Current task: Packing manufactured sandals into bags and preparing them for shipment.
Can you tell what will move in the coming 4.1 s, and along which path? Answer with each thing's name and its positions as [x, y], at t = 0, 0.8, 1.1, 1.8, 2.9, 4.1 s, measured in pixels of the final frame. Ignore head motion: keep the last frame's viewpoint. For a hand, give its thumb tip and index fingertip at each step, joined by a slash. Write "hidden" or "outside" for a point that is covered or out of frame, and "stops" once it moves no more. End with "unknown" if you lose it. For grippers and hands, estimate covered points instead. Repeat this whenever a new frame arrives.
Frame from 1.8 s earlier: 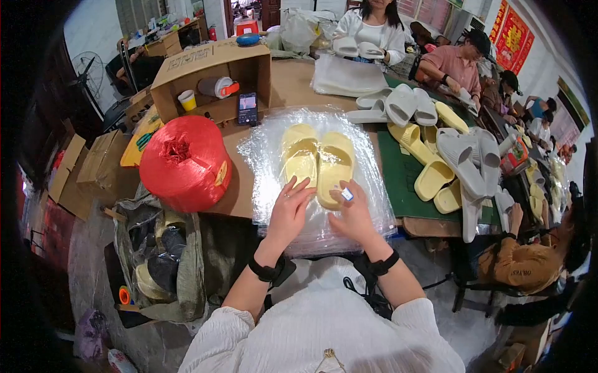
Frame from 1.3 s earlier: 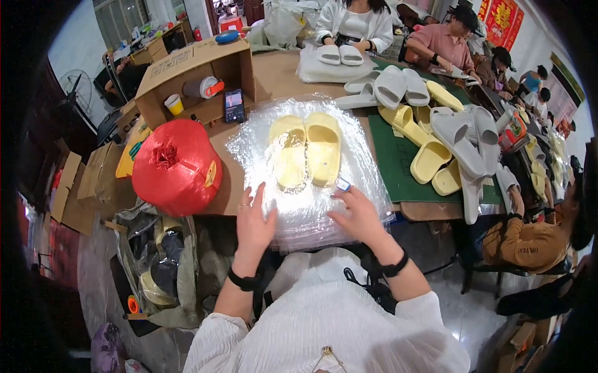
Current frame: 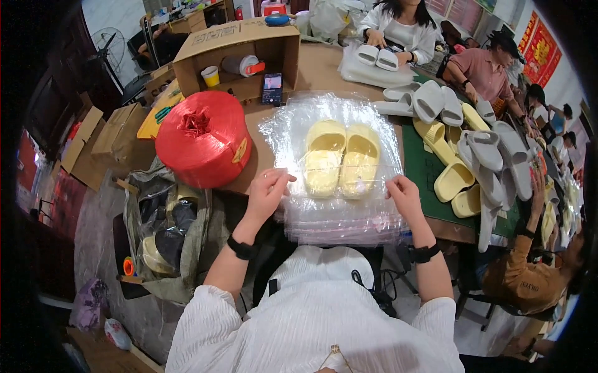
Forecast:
pair of yellow sandals in clear bag: [342, 160] [334, 160] [189, 160] [162, 238] [147, 247] [161, 267]
green woven sack: [168, 233] [168, 233] [168, 233] [168, 233] [183, 230] [163, 236]
left hand: [288, 181]/[292, 184] [311, 198]/[311, 180] [174, 230]/[166, 195] [165, 261]/[152, 261] [166, 240]/[172, 235] [157, 290]/[159, 287]
right hand: [387, 182]/[389, 188] [385, 186]/[383, 179] [334, 211]/[329, 194] [200, 180]/[188, 136] [205, 167]/[191, 131] [196, 206]/[193, 204]

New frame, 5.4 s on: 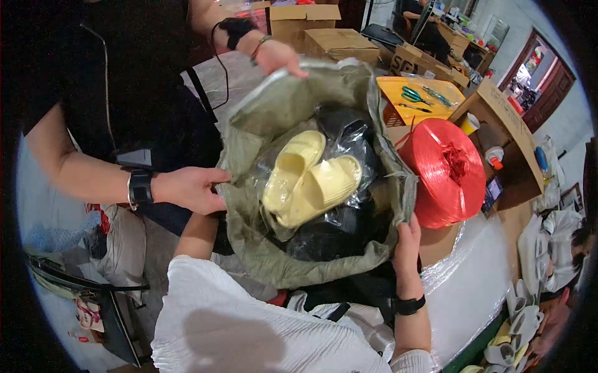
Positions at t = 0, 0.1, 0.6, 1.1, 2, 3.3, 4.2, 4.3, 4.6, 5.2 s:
green woven sack: [316, 177] [310, 183] [320, 191] [311, 189] [263, 195] hidden hidden hidden hidden hidden
pair of gray sandals: hidden hidden hidden hidden hidden hidden outside outside [515, 371] [513, 319]
left hand: [230, 179]/[239, 162] [236, 180]/[242, 166] [292, 276]/[285, 252] [331, 253]/[334, 250] [265, 259]/[262, 237] [507, 308]/[508, 305] [440, 319]/[462, 298] [440, 320]/[462, 299] [442, 320]/[463, 299] [444, 317]/[464, 296]
right hand: [398, 224]/[394, 206] [381, 235]/[377, 223] [350, 253]/[355, 240] [355, 268]/[356, 257] [328, 300]/[323, 280] [458, 341]/[468, 335] [503, 363]/outside [503, 366]/outside [516, 367]/[517, 372] [499, 317]/[504, 319]

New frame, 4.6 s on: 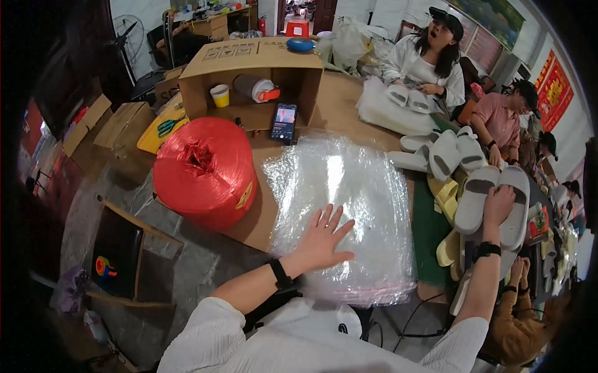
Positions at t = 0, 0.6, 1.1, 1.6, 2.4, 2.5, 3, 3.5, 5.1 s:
pair of gray sandals: [493, 202] [384, 218] [361, 217] [369, 216] [413, 311] [418, 319] [397, 320] [399, 317] [377, 290]
clear plastic bag: hidden hidden hidden hidden hidden hidden [340, 217] [339, 220] [351, 236]
left hand: [352, 255]/[351, 220] [352, 251]/[350, 217] [348, 252]/[345, 221] [348, 248]/[345, 216] [346, 246]/[350, 218] [345, 257]/[351, 229] [332, 276]/[339, 246] [338, 274]/[346, 252] [367, 282]/[376, 276]
right hand: [494, 188]/[501, 189] [400, 199]/[409, 194] [362, 210]/[377, 207] [367, 195]/[380, 192] [426, 295]/[429, 285] [434, 303]/[433, 292] [413, 302]/[417, 290] [417, 303]/[421, 292] [379, 272]/[385, 272]

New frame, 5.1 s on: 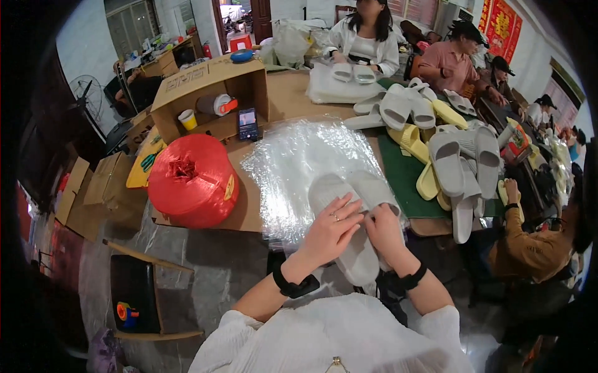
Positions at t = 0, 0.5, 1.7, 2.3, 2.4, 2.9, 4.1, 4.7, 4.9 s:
pair of gray sandals: [355, 216] [337, 191] [330, 167] [327, 176] [327, 179] [327, 180] [333, 192] stops
left hand: [356, 227]/[361, 219] [353, 241]/[364, 235] [309, 214]/[291, 201] [287, 216]/[284, 197] [287, 222]/[282, 201] [290, 224]/[286, 204] [295, 235]/[296, 236] [307, 219]/[291, 218] [316, 222]/[294, 215]
right hand: [368, 221]/[373, 220] [348, 196]/[351, 195] [351, 211]/[359, 200] [358, 225]/[360, 215] [365, 236]/[365, 227] [378, 228]/[383, 206] [385, 223]/[383, 226] [375, 216]/[380, 215] [374, 216]/[379, 215]

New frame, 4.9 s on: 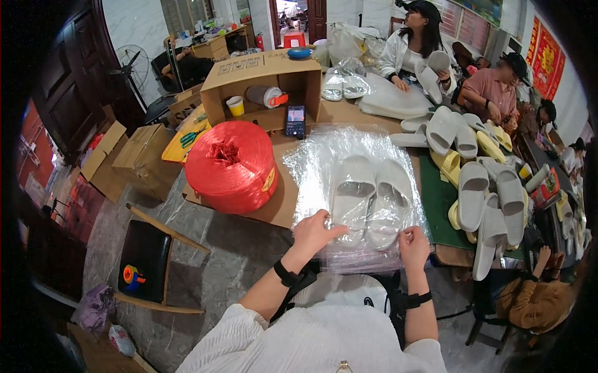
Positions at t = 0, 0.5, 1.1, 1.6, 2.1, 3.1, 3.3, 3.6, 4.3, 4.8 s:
pair of gray sandals: [372, 202] [379, 194] [398, 202] [254, 148] [226, 150] stops
clear plastic bag: [372, 200] [379, 194] [396, 202] [256, 155] [228, 160] [217, 166] stops
pair of gray sandals: hidden hidden [501, 218] [501, 218] [501, 218] [501, 218] [501, 218] [502, 215] [494, 196] [496, 198]
left hand: [346, 230]/[325, 218] [357, 220]/[350, 213] [364, 252]/[367, 235] [237, 202]/[241, 182] [192, 166]/[194, 165] [350, 238]/[354, 212] [352, 240]/[355, 215] stops
right hand: [402, 234]/[407, 234] [407, 233]/[415, 230] [399, 251]/[408, 236] [371, 252]/[377, 239] [385, 246]/[389, 238] [423, 237]/[433, 226] [483, 218]/[501, 216] [490, 223]/[510, 222] [475, 186]/[493, 178] [491, 172]/[497, 182]

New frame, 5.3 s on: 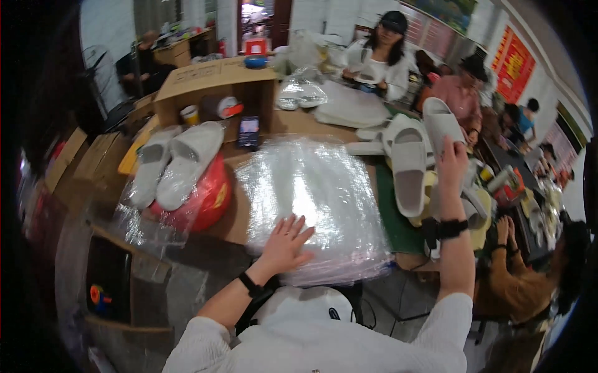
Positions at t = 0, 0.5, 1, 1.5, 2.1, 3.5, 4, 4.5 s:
pair of gray sandals: [425, 154] [340, 178] [328, 206] [330, 211] [379, 236] [351, 284] [359, 275] [344, 289]
clear plastic bag: hidden hidden hidden [305, 207] [305, 207] [317, 210] [314, 205] [313, 207]
left hand: [311, 254]/[310, 229] [309, 253]/[306, 230] [308, 255]/[306, 228] [307, 256]/[306, 229] [310, 260]/[311, 226] [320, 232]/[321, 226] [332, 240]/[334, 230] [327, 236]/[335, 221]
right hand: [442, 138]/[440, 145] [392, 136]/[391, 150] [347, 172]/[346, 180] [326, 211]/[342, 202] [387, 231]/[388, 239] [366, 286]/[365, 277] [368, 276]/[372, 274] [358, 292]/[360, 285]

